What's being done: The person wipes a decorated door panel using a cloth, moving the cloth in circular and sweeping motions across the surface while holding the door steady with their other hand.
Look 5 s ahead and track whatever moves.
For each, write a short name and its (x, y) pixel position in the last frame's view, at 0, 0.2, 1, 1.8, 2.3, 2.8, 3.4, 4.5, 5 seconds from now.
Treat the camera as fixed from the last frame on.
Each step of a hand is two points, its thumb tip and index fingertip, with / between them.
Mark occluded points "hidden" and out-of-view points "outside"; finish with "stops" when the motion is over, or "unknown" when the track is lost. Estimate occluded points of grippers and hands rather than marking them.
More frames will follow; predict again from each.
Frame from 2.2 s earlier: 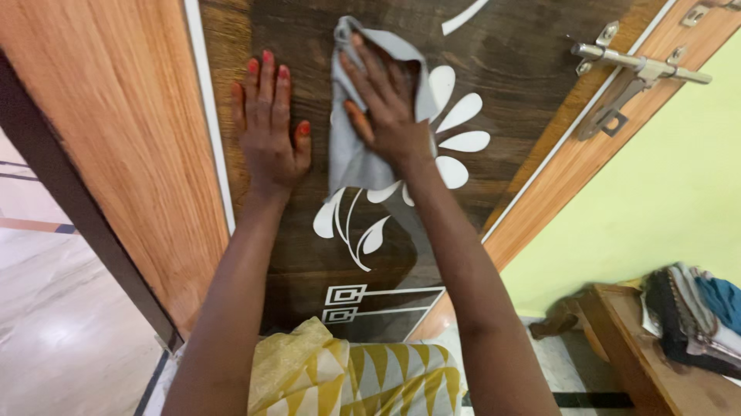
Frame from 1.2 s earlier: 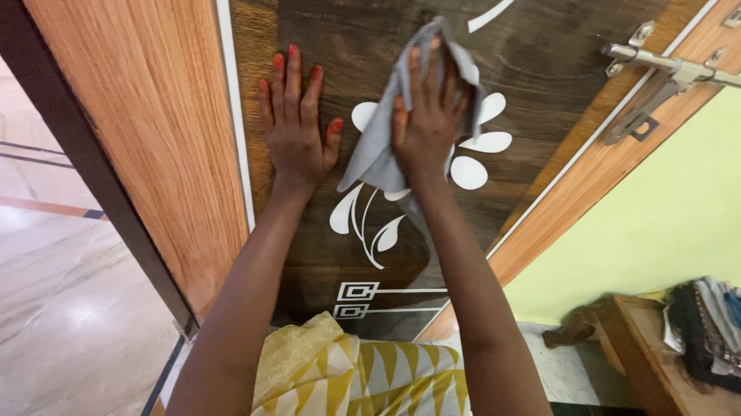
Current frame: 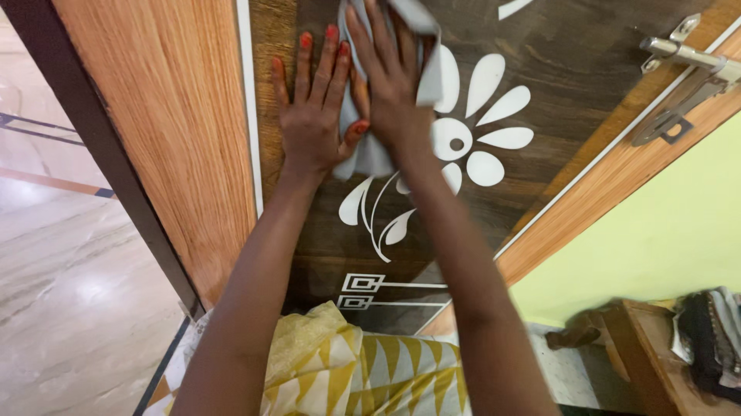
grey cleaning cloth: (391, 75) (435, 82) (503, 165) (369, 206) (436, 242) (381, 171) (536, 122) (432, 82) (551, 113)
left hand: (369, 116)/(345, 50) (368, 110)/(350, 54) (369, 104)/(353, 58) (363, 109)/(350, 63) (363, 104)/(352, 62) (362, 119)/(352, 61) (357, 104)/(347, 52) (345, 102)/(320, 56) (343, 96)/(322, 52)
right hand: (355, 68)/(357, 20) (407, 70)/(412, 20) (487, 158)/(503, 125) (350, 208)/(343, 182) (421, 244)/(409, 226) (361, 174)/(365, 143) (529, 108)/(554, 66) (402, 83)/(388, 35) (543, 103)/(561, 63)

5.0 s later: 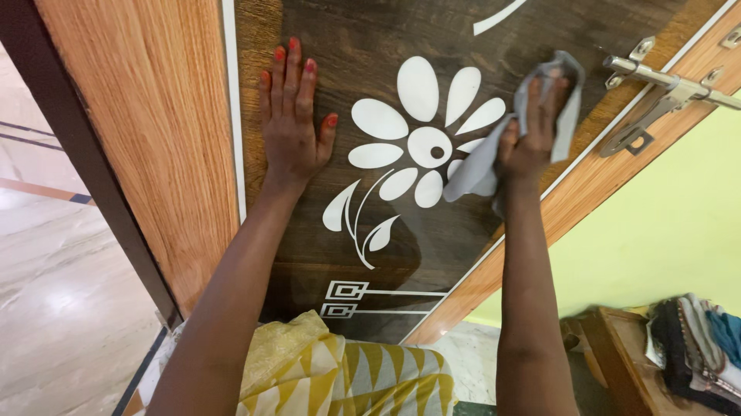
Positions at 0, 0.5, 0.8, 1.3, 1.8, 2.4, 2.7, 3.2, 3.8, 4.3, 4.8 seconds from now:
grey cleaning cloth: (527, 127) (548, 140) (490, 121) (346, 78) (478, 115) (563, 136) (565, 131) (475, 117) (360, 203) (370, 76) (475, 95)
left hand: (331, 109)/(311, 68) (338, 110)/(316, 68) (341, 113)/(319, 69) (328, 129)/(298, 77) (324, 119)/(306, 74) (329, 115)/(315, 68) (333, 115)/(319, 72) (334, 120)/(321, 77) (329, 128)/(316, 72) (339, 132)/(313, 69) (340, 121)/(321, 72)
right hand: (519, 118)/(535, 81) (554, 111)/(594, 88) (486, 104)/(515, 72) (309, 77)/(300, 24) (461, 104)/(479, 67) (579, 108)/(617, 93) (583, 91)/(623, 84) (453, 90)/(494, 64) (323, 202)/(319, 176) (321, 71)/(325, 29) (446, 73)/(475, 33)

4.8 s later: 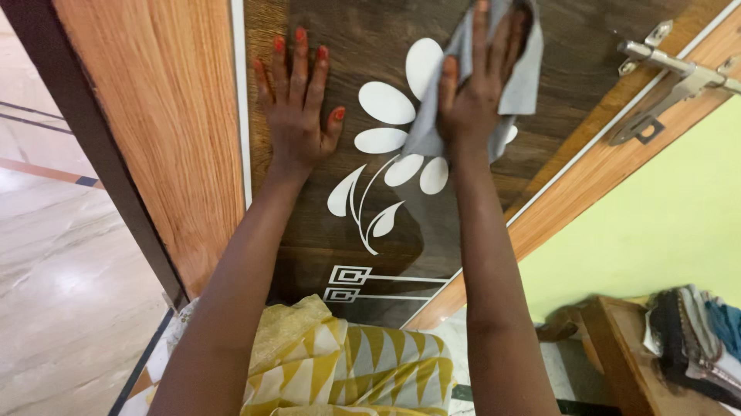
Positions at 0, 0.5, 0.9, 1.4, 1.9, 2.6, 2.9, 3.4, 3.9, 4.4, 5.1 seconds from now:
grey cleaning cloth: (480, 79) (543, 137) (476, 165) (445, 145) (356, 64) (338, 236) (354, 121) (477, 74) (552, 123) (462, 165) (411, 204)
left hand: (341, 104)/(322, 52) (346, 100)/(332, 55) (369, 118)/(359, 65) (370, 126)/(357, 65) (345, 122)/(296, 50) (352, 99)/(322, 39) (332, 114)/(294, 40) (329, 104)/(302, 44) (333, 96)/(317, 48) (343, 96)/(320, 46) (329, 93)/(316, 45)
right hand: (451, 56)/(482, 13) (537, 115)/(571, 87) (462, 149)/(490, 124) (422, 131)/(442, 98) (308, 64)/(307, 15) (302, 250)/(284, 235) (313, 127)/(306, 95) (436, 64)/(451, 19) (544, 107)/(579, 73) (443, 143)/(482, 121) (390, 200)/(398, 174)

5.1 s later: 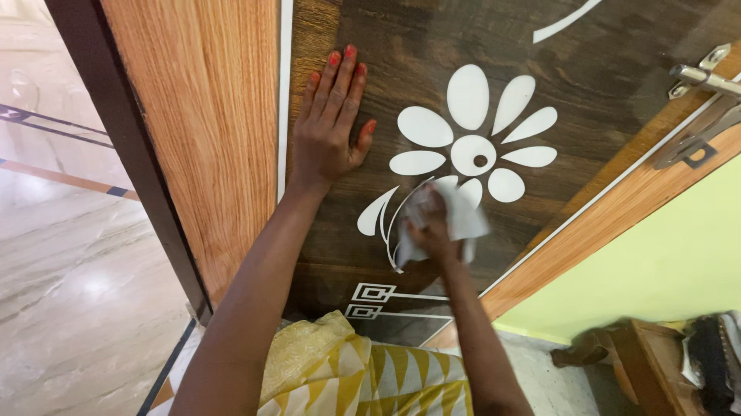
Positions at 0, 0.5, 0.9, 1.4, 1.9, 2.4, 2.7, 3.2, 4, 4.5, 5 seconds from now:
grey cleaning cloth: (440, 222) (446, 114) (455, 97) (569, 127) (581, 170) (503, 238) (517, 224) (454, 102) (361, 255) (451, 226) (536, 82)
left hand: (370, 115)/(361, 69) (373, 121)/(360, 69) (366, 119)/(358, 70) (360, 111)/(355, 68) (359, 110)/(356, 68) (361, 110)/(357, 68) (362, 111)/(356, 67) (362, 116)/(350, 69) (382, 133)/(340, 70) (376, 126)/(358, 77) (369, 132)/(353, 85)
right hand: (418, 218)/(427, 191) (408, 102)/(429, 60) (408, 94)/(410, 54) (556, 103)/(591, 64) (593, 143)/(635, 124) (509, 219)/(545, 213) (518, 202)/(554, 190) (428, 75)/(456, 33) (309, 258)/(294, 230) (402, 221)/(395, 191) (494, 59)/(529, 6)

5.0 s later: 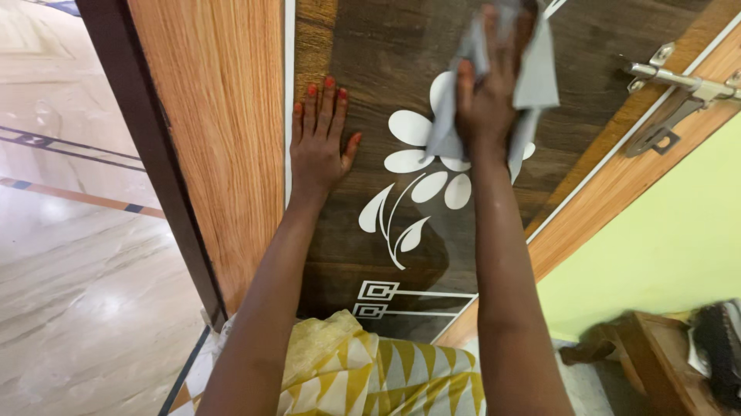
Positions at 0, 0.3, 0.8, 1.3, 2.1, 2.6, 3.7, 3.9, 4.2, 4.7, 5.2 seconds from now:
grey cleaning cloth: (498, 81) (510, 142) (376, 234) (463, 253) (400, 259) (478, 229) (454, 227) (409, 226) (400, 212) (362, 202) (360, 225)
left hand: (360, 132)/(343, 91) (357, 137)/(340, 102) (355, 156)/(335, 124) (354, 163)/(332, 135) (349, 181)/(341, 157) (349, 178)/(343, 154) (349, 180)/(344, 158) (355, 182)/(347, 157) (424, 239)/(421, 207) (385, 202)/(373, 172) (392, 237)/(382, 203)
right hand: (461, 63)/(485, 18) (501, 120)/(533, 94) (344, 230)/(347, 203) (441, 245)/(452, 228) (376, 254)/(381, 236) (472, 216)/(497, 204) (448, 216)/(478, 204) (384, 233)/(410, 204) (383, 230)/(413, 205) (448, 208)/(474, 194) (448, 214)/(466, 198)

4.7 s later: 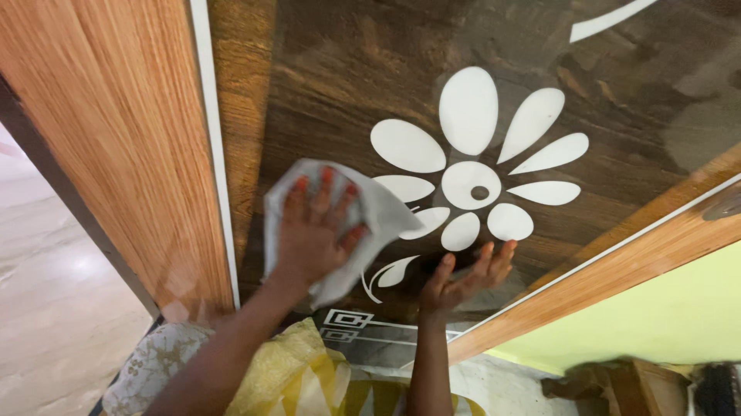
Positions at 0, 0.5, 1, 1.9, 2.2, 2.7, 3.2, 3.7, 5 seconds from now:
grey cleaning cloth: (330, 229) (331, 244) (361, 255) (354, 260) (354, 261) (354, 261) (355, 262) (358, 264) (372, 258)
left hand: (363, 230)/(350, 185) (372, 265)/(363, 217) (391, 257)/(404, 231) (400, 271)/(401, 232) (399, 272)/(405, 234) (401, 272)/(406, 237) (399, 274)/(407, 237) (394, 279)/(411, 243) (414, 269)/(435, 238)
right hand: (451, 257)/(491, 245) (449, 257)/(479, 239) (453, 258)/(482, 241) (430, 261)/(478, 242) (422, 257)/(475, 241) (445, 261)/(475, 242) (430, 257)/(469, 240) (430, 250)/(471, 242) (465, 265)/(504, 252)

